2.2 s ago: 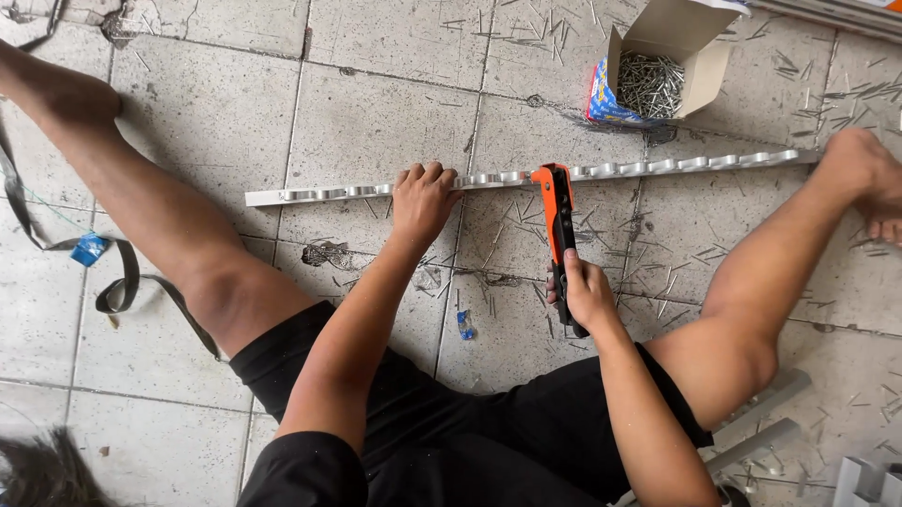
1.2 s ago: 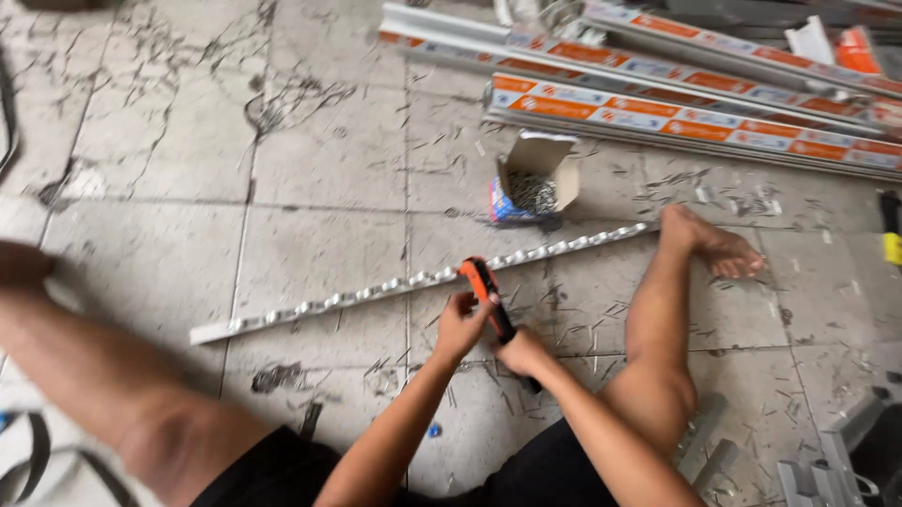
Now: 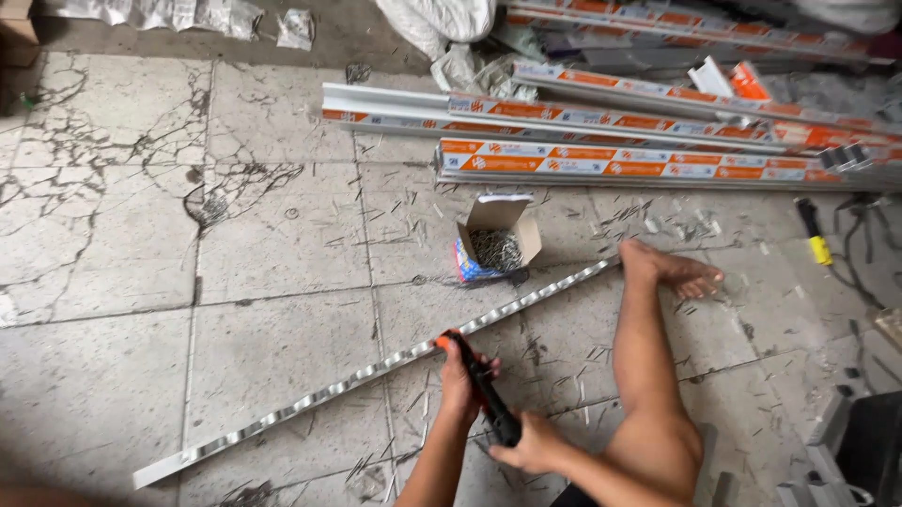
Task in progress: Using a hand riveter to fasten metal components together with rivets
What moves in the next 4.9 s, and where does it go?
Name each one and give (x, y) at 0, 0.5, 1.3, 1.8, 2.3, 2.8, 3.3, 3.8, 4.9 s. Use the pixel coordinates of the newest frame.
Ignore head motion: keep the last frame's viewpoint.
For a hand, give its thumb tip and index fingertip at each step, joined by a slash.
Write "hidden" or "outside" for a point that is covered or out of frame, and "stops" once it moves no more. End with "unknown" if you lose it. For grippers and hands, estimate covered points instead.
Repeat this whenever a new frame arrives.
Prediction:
orange and black hand riveter: (479, 383) (489, 383) (484, 382) (489, 387) (478, 375) (481, 381) (482, 385) (486, 380) (522, 369)
aluminum bar with wavy metal strip: (416, 351) (416, 351) (416, 351) (416, 351) (416, 351) (416, 351) (416, 351) (416, 351) (447, 323)
left hand: (447, 340)/(475, 348) (452, 339)/(474, 352) (446, 339)/(476, 348) (452, 341)/(477, 356) (444, 339)/(474, 351) (450, 341)/(477, 352) (452, 343)/(479, 356) (454, 333)/(480, 353) (414, 353)/(394, 334)
right hand: (499, 449)/(509, 438) (534, 445)/(544, 441) (498, 447)/(523, 442) (528, 450)/(540, 447) (499, 447)/(513, 442) (490, 442)/(506, 434) (503, 451)/(512, 451) (491, 441)/(492, 445) (508, 416)/(508, 428)

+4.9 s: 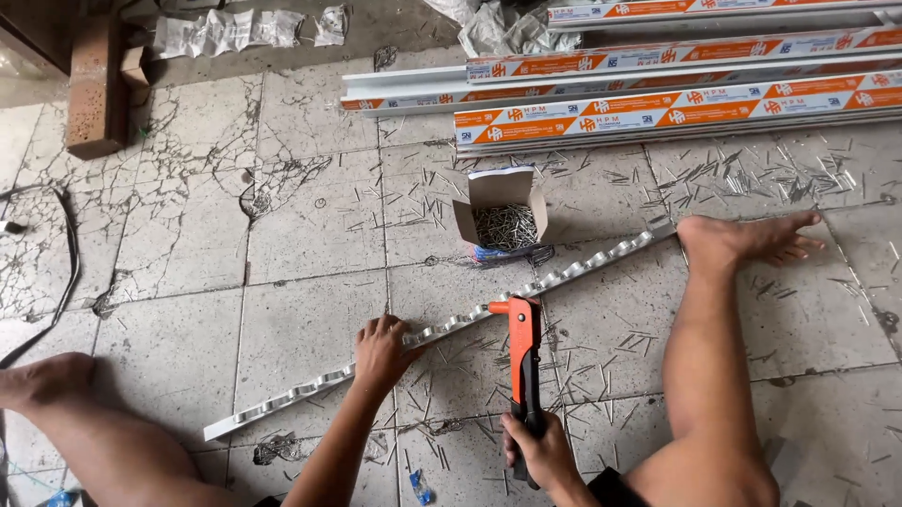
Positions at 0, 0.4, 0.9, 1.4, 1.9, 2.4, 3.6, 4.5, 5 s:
orange and black hand riveter: (526, 373) (511, 377) (504, 382) (496, 417) (433, 445) (462, 448) (463, 483) (450, 485) (444, 402)
aluminum bar with wavy metal strip: (458, 321) (457, 308) (463, 293) (457, 307) stops
small silver rivet: hidden hidden hidden hidden hidden hidden (434, 446) (434, 445) (419, 379)
left hand: (428, 349)/(410, 330) (427, 327)/(421, 318) (438, 309)/(435, 294) (485, 433)/(496, 414) (438, 452)/(418, 454) (460, 462)/(448, 452) outside (3, 354)/outside (458, 415)/(440, 409)
right hand: (505, 421)/(506, 433) (498, 423)/(498, 433) (496, 429)/(494, 439) (480, 499)/(479, 486) (526, 313)/(523, 310) (531, 238)/(527, 235) (451, 451)/(419, 431) (446, 452)/(434, 438) (487, 422)/(489, 428)

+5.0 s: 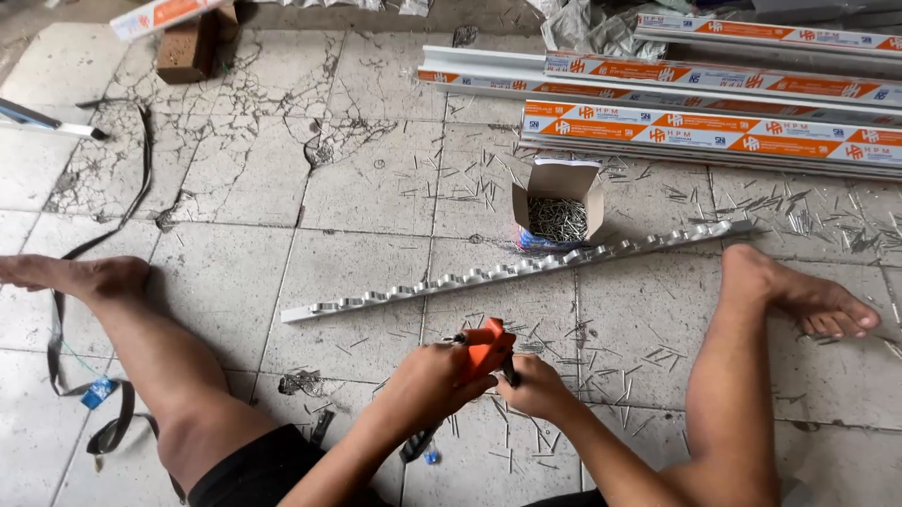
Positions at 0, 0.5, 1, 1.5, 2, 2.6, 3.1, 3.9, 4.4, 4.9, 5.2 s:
orange and black hand riveter: (472, 366) (509, 353) (550, 342) (540, 341) (545, 340) (550, 329) (530, 346) (528, 351) (538, 358) (534, 347) (539, 364)
small silver rivet: (455, 339) (475, 309) hidden hidden hidden hidden hidden hidden hidden hidden hidden
left hand: (489, 379)/(471, 370) (509, 356)/(492, 355) (479, 363)/(466, 336) (470, 349)/(454, 311) (473, 350)/(461, 308) (505, 336)/(495, 322) (502, 292)/(527, 313) (510, 292)/(520, 320) (500, 289)/(520, 313) (506, 288)/(530, 310) (511, 297)/(528, 321)
right hand: (507, 393)/(508, 398) (511, 416)/(500, 396) (539, 379)/(546, 384) (541, 353)/(541, 382) (549, 356)/(557, 385) (564, 342)/(593, 378) (747, 311)/(829, 340) (722, 289)/(804, 336) (744, 337)/(814, 357) (769, 359)/(817, 350) (827, 367)/(830, 347)

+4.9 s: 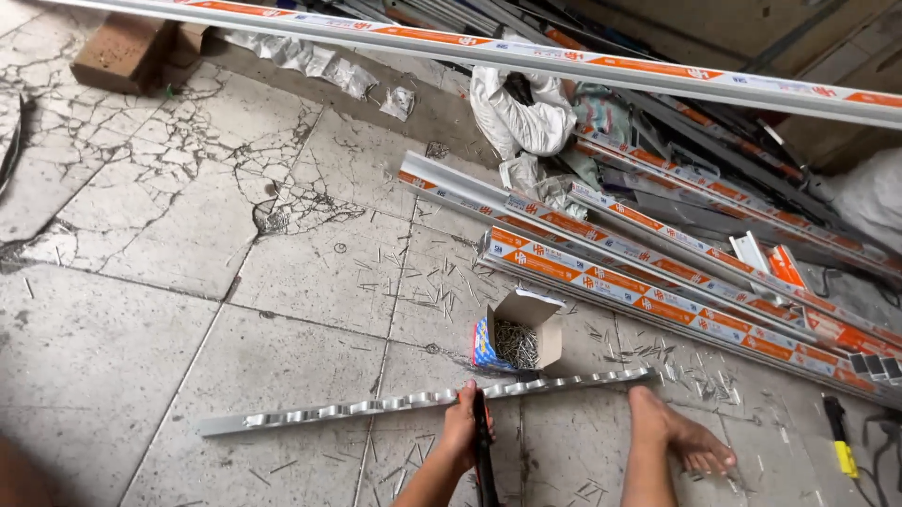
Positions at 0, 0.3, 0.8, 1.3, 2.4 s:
orange and black hand riveter: (482, 448) (487, 467) (485, 457) (484, 461) (486, 472)
left hand: (469, 384)/(487, 410) (468, 394)/(483, 421) (472, 390)/(489, 418) (512, 410)/(492, 435) (515, 402)/(506, 431)
right hand: (679, 474)/(704, 466) (725, 484)/(714, 465) (711, 478)/(707, 471) (667, 454)/(711, 461) outside

